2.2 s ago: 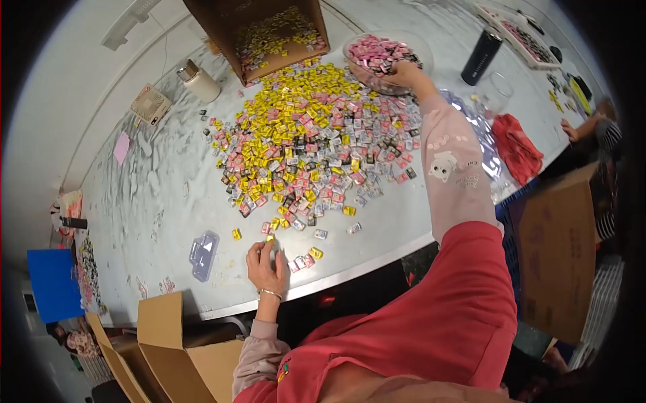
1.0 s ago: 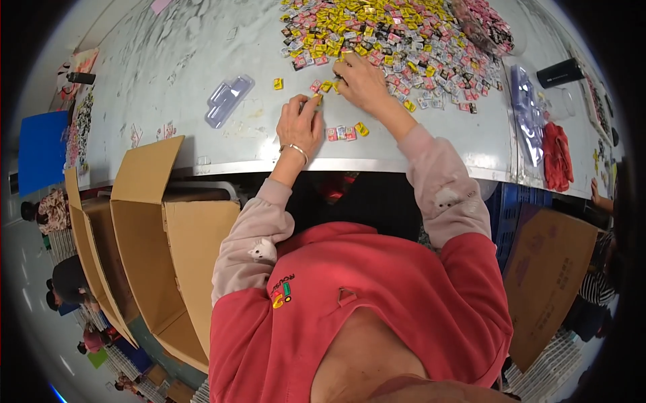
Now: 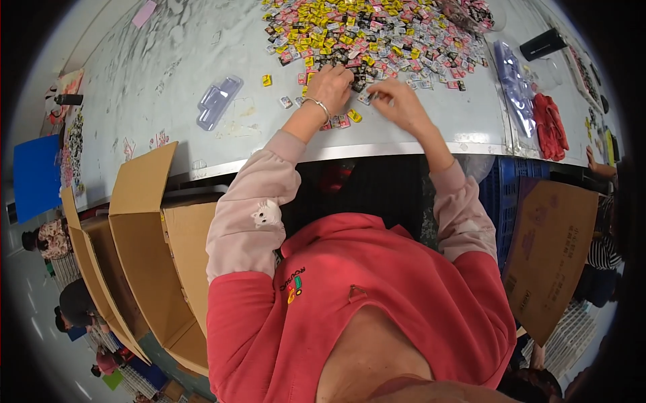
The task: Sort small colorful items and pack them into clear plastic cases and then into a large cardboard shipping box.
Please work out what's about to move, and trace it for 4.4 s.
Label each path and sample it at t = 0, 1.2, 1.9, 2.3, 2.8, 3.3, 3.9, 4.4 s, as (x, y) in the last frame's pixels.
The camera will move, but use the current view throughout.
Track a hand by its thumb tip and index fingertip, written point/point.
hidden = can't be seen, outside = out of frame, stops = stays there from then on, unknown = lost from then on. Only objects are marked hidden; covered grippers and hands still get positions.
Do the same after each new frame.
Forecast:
stack of clear plastic trays: (218, 102) (218, 102) (218, 102) (216, 101) (253, 92) (254, 91) (218, 115) (245, 114)
small black tile: hidden (364, 115) (368, 112) (377, 120) stops
left hand: (345, 86)/(349, 80) (333, 138)/(331, 110) (338, 124)/(334, 110) (248, 104)/(235, 91) (258, 109)/(260, 93) (243, 107)/(231, 95) (204, 111)/(222, 103) (210, 100)/(227, 93)
right hand: (375, 102)/(369, 92) (386, 120)/(379, 104) (358, 117)/(360, 105) (360, 91)/(359, 79) (296, 74)/(286, 57) (353, 93)/(349, 86) (232, 109)/(236, 109) (255, 102)/(258, 106)

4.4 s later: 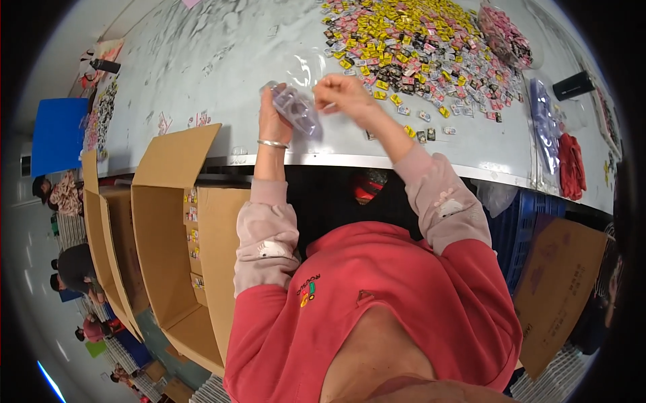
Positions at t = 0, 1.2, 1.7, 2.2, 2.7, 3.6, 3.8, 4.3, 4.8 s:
stack of clear plastic trays: (296, 109) (267, 105) stops
clear plastic tray: (306, 69) (343, 107) (335, 110) stops
small yellow tile: (409, 131) hidden (405, 132) (407, 133) (406, 134) (356, 115) (344, 112) (342, 113) (339, 115)
small pink tile: hidden (387, 129) (397, 129) (399, 130) (399, 131) (337, 113) (337, 113) (337, 113) (332, 116)
small white tile: (388, 128) (388, 128) (391, 130) (393, 131) (392, 131) (341, 118) (330, 115) (327, 117) (324, 118)
small pink tile: hidden hidden (381, 133) (383, 133) (383, 132) hidden hidden hidden (321, 116)
small black tile: (421, 137) hidden hidden (417, 135) hidden hidden hidden hidden (353, 111)
left hand: (264, 88)/(281, 85) (340, 124)/(345, 110) (381, 143)/(385, 121) (389, 144)/(391, 122) (381, 142)/(386, 121) (328, 120)/(328, 112) (322, 120)/(326, 110) (338, 139)/(329, 113) (316, 117)/(318, 103)
right hand: (313, 98)/(314, 103) (392, 138)/(385, 118) (411, 136)/(407, 124) (420, 142)/(419, 129) (412, 142)/(405, 125) (341, 113)/(338, 109) (350, 111)/(345, 110) (353, 125)/(346, 112) (376, 103)/(364, 99)

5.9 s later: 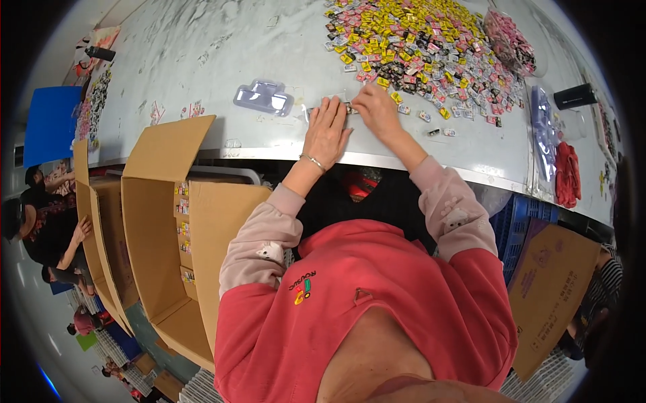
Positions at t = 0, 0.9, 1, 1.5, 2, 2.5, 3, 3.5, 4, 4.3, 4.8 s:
small yellow tile: hidden hidden hidden hidden hidden hidden (390, 94) (414, 95) (345, 101) (356, 94) (388, 108)
left hand: (350, 131)/(345, 103) (351, 128)/(357, 109) (350, 128)/(357, 109) (343, 126)/(350, 106) (297, 109)/(291, 88) (358, 134)/(351, 105) (360, 100)/(360, 91) (361, 83)/(362, 76) (332, 103)/(329, 100) (329, 105)/(332, 103) (349, 127)/(344, 114)
right hand: (354, 105)/(356, 102) (371, 103)/(369, 95) (362, 104)/(361, 96) (367, 108)/(362, 100) (399, 104)/(391, 88) (441, 125)/(441, 116) (396, 101)/(397, 94) (410, 99)/(412, 90) (347, 101)/(349, 98) (358, 97)/(361, 93) (441, 105)/(443, 101)

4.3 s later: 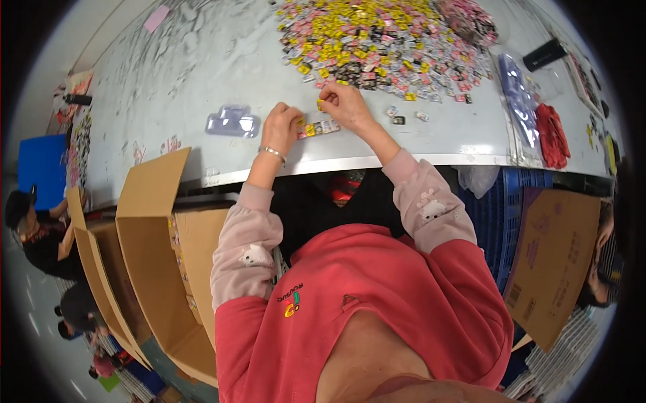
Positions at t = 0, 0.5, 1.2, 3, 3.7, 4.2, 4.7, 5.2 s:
clear plastic tray: (314, 126) (314, 126) (314, 126) (314, 126) (314, 126) (318, 129) (190, 153) (188, 315)
small yellow tile: (321, 102) (355, 109) (355, 109) hidden hidden hidden hidden hidden
left hand: (297, 117)/(299, 115) (318, 136)/(312, 123) (322, 79)/(318, 76) (303, 137)/(299, 119) (305, 140)/(293, 117) (302, 131)/(295, 114) (189, 153)/(185, 149) (182, 314)/(179, 312)
right hand: (323, 104)/(325, 100) (408, 95)/(410, 91) (397, 87)/(394, 79) (329, 90)/(325, 86) (331, 107)/(330, 105) (353, 105)/(353, 106) (227, 103)/(227, 101) (196, 159)/(196, 155)

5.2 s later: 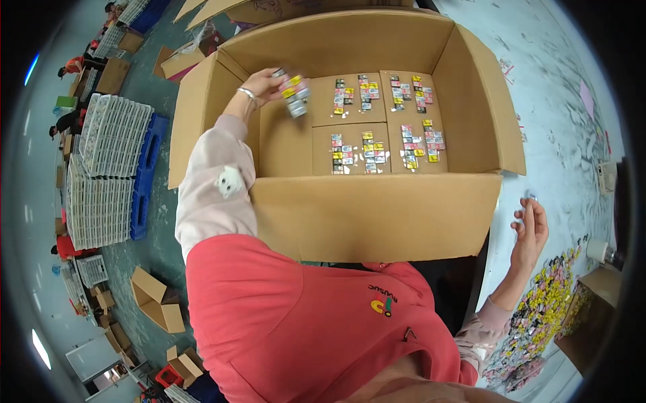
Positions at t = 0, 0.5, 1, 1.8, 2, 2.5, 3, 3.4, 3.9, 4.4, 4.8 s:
clear plastic tray: (293, 94) (267, 107) (272, 105) stops
left hand: (284, 77)/(285, 71) (268, 95)/(266, 90) (281, 121)/(271, 105) (304, 122)/(301, 107) (304, 94)/(301, 93) (317, 84)/(318, 91) (257, 35)/(274, 39) (313, 125)/(312, 108) (318, 120)/(307, 101) (283, 100)/(280, 92) (284, 110)/(278, 99)
right hand: (529, 205)/(527, 198) (529, 234)/(527, 230) (524, 241)/(521, 238) (521, 267)/(519, 264) (523, 271)/(521, 269) (510, 269)/(517, 265) stops

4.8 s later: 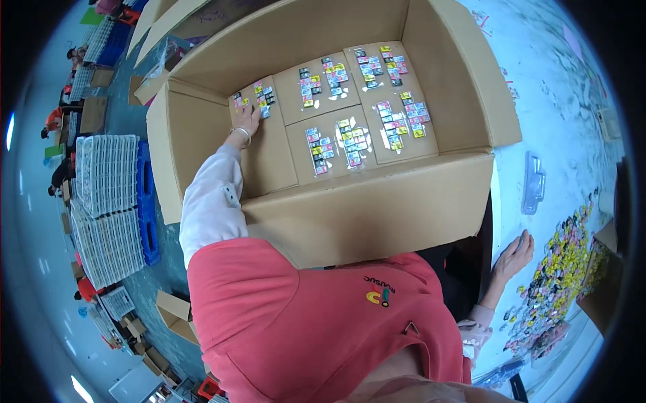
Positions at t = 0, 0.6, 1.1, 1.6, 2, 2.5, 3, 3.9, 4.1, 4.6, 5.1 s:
small black tile: hidden hidden hidden hidden hidden hidden hidden (525, 259) (526, 254) (508, 259) (507, 264)
right hand: (519, 237)/(528, 229) (518, 239)/(527, 231) (517, 236)/(525, 228) (516, 276)/(533, 280) (521, 280)/(536, 280) (508, 300)/(520, 299) (508, 294)/(515, 293) (525, 286)/(537, 285) (528, 291)/(532, 290) (514, 276)/(518, 277) (505, 278)/(510, 272)

